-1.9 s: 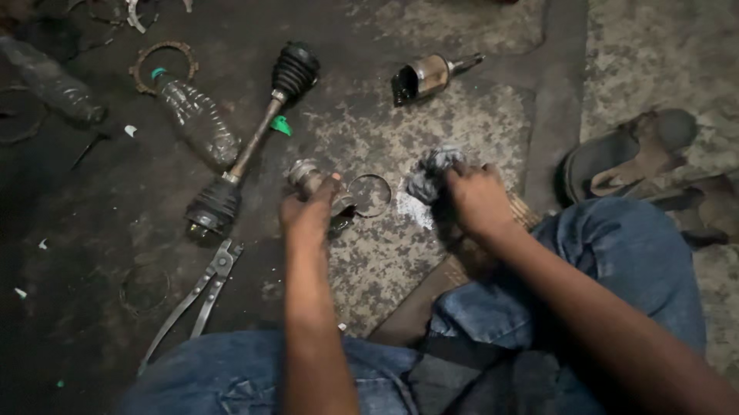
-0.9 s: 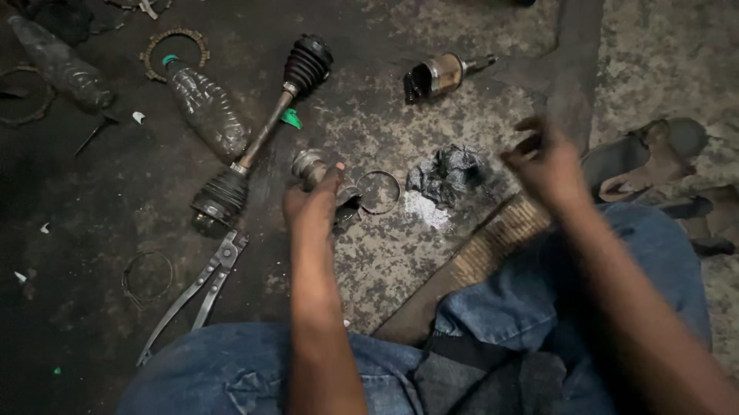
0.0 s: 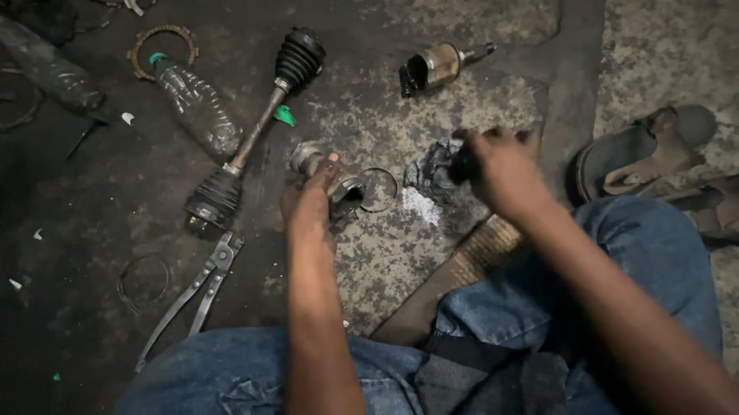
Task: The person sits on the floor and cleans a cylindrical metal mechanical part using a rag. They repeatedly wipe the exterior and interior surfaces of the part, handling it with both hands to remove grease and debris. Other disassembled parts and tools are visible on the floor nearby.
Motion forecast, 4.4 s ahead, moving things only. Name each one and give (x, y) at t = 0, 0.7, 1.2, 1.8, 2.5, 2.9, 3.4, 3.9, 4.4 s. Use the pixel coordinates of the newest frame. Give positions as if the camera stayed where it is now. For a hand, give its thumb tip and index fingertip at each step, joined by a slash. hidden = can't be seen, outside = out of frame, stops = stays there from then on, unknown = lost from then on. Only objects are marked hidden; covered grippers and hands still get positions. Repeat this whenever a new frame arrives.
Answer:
cylindrical metal CV joint housing: (328, 176) (360, 193) (358, 184) (365, 176) (371, 161) (394, 155) (380, 146) (397, 153) (398, 157)
left hand: (333, 160)/(320, 161) (340, 161)/(356, 166) (341, 155)/(359, 159) (338, 156)/(357, 152) (353, 152)/(373, 141) (379, 155)/(383, 115) (364, 147)/(367, 111) (383, 149)/(390, 120) (392, 150)/(390, 119)
right hand: (481, 180)/(468, 142) (438, 192)/(391, 182) (407, 218)/(375, 178) (413, 197)/(383, 172) (407, 203)/(385, 167) (412, 220)/(393, 186) (419, 212)/(413, 125) (412, 216)/(400, 182) (413, 221)/(404, 194)

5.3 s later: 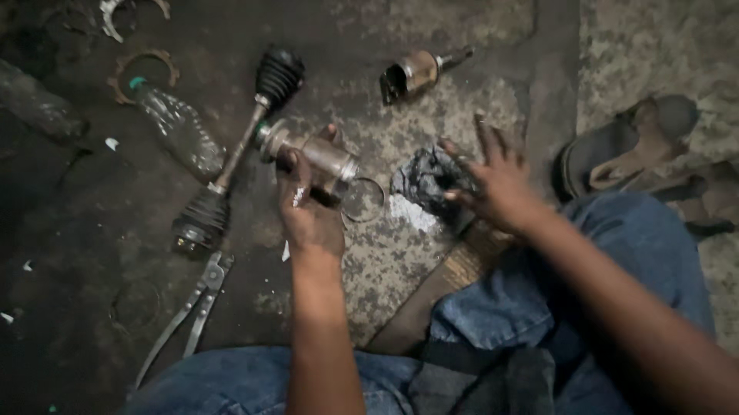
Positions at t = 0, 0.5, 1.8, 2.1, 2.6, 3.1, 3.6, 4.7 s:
cylindrical metal CV joint housing: (312, 157) (316, 165) (412, 179) (426, 176) (412, 172) (397, 184) (388, 181) (372, 175)
left hand: (293, 155)/(294, 129) (294, 160)/(304, 140) (369, 164)/(400, 150) (386, 165)/(425, 164) (426, 217)/(395, 160) (413, 195)/(391, 147) (375, 194)/(378, 143) (349, 172)/(355, 144)
right hand: (454, 198)/(440, 145) (464, 187)/(446, 162) (428, 206)/(429, 121) (426, 208)/(435, 128) (413, 207)/(448, 121) (470, 200)/(433, 180) (429, 223)/(409, 188) (434, 224)/(414, 176)

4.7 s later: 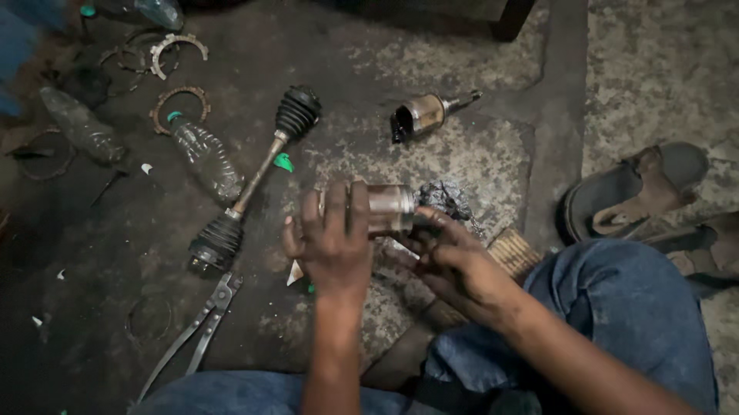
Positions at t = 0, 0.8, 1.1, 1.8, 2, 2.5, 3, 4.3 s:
cylindrical metal CV joint housing: (372, 210) (416, 204) (413, 212) (392, 213) (401, 211) (388, 208) (306, 202) (270, 197)
left hand: (352, 206)/(356, 181) (432, 233)/(405, 187) (424, 241)/(408, 180) (383, 228)/(391, 174) (385, 230)/(399, 176) (391, 203)/(398, 188) (326, 181)/(274, 185) (295, 209)/(233, 191)
right hand: (430, 260)/(414, 213) (411, 232)/(482, 134) (424, 246)/(472, 157) (443, 248)/(417, 220) (442, 239)/(429, 225) (434, 272)/(415, 249) (484, 219)/(469, 182) (461, 229)/(458, 189)

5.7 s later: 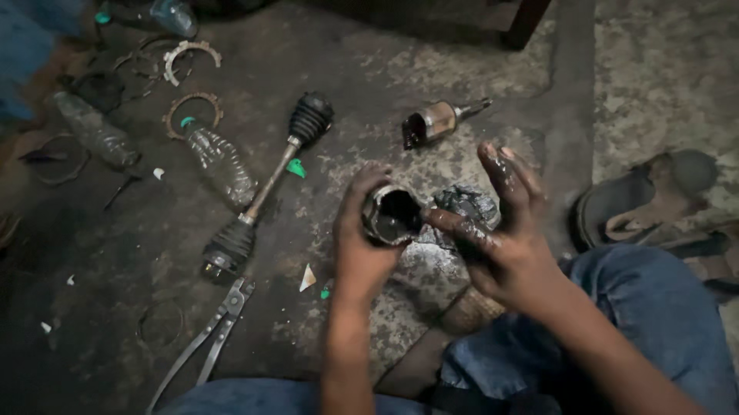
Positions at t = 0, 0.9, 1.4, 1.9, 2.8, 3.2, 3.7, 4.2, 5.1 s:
cylindrical metal CV joint housing: (390, 216) (431, 219) (440, 225) (438, 222) (355, 204) (347, 205) (349, 204) (345, 203) (405, 282)
left hand: (422, 227)/(389, 178) (420, 235)/(440, 184) (442, 248)/(447, 194) (421, 229)/(442, 194) (386, 211)/(331, 181) (380, 208)/(322, 186) (383, 208)/(325, 187) (378, 207)/(324, 191) (445, 323)/(407, 245)
right hand: (460, 240)/(430, 221) (455, 248)/(430, 219) (452, 243)/(427, 198) (465, 256)/(430, 202) (486, 241)/(475, 197) (478, 231)/(465, 206) (480, 233)/(478, 215) (495, 219)/(529, 147) (507, 266)/(503, 230)

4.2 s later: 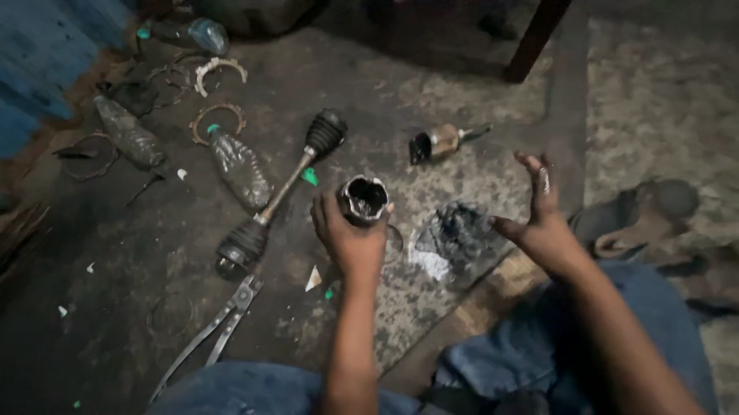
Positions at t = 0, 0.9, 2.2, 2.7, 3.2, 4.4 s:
cylindrical metal CV joint housing: (363, 202) (414, 263) (410, 241) (409, 242) (403, 239) (393, 231)
left hand: (391, 207)/(345, 189) (447, 300)/(417, 232) (423, 257)/(391, 207) (409, 247)/(396, 209) (399, 250)/(384, 213) (381, 241)/(381, 209)
right hand: (494, 225)/(524, 160) (501, 251)/(497, 218) (476, 279)/(441, 220) (463, 277)/(430, 220) (459, 285)/(413, 246) (468, 278)/(453, 204)

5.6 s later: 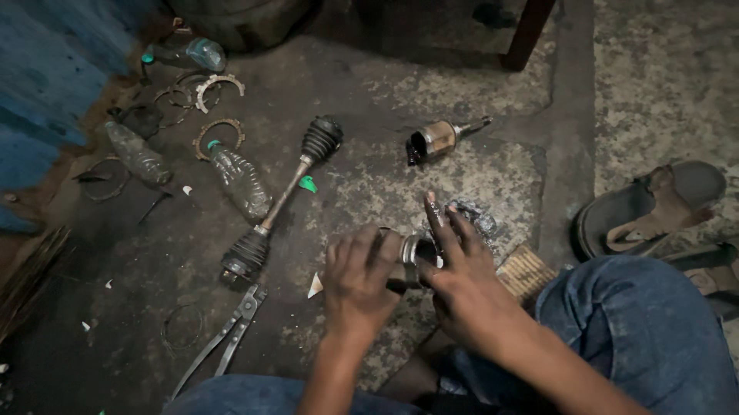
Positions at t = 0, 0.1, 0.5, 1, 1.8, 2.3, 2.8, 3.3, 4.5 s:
cylindrical metal CV joint housing: (402, 259) (401, 257) (391, 248) (374, 255) (402, 263) (405, 270) (410, 268) (418, 290) (414, 302)
left hand: (393, 260)/(394, 231) (389, 257)/(389, 227) (389, 256)/(371, 219) (396, 263)/(350, 233) (432, 304)/(410, 242) (430, 315)/(408, 245) (433, 313)/(416, 248) (439, 335)/(432, 262) (422, 332)/(414, 262)
right hand: (444, 298)/(405, 262) (444, 295)/(408, 252) (441, 303)/(392, 248) (446, 295)/(423, 227) (451, 300)/(401, 246) (447, 299)/(398, 272) (458, 299)/(412, 275) (452, 331)/(408, 287) (459, 319)/(418, 309)

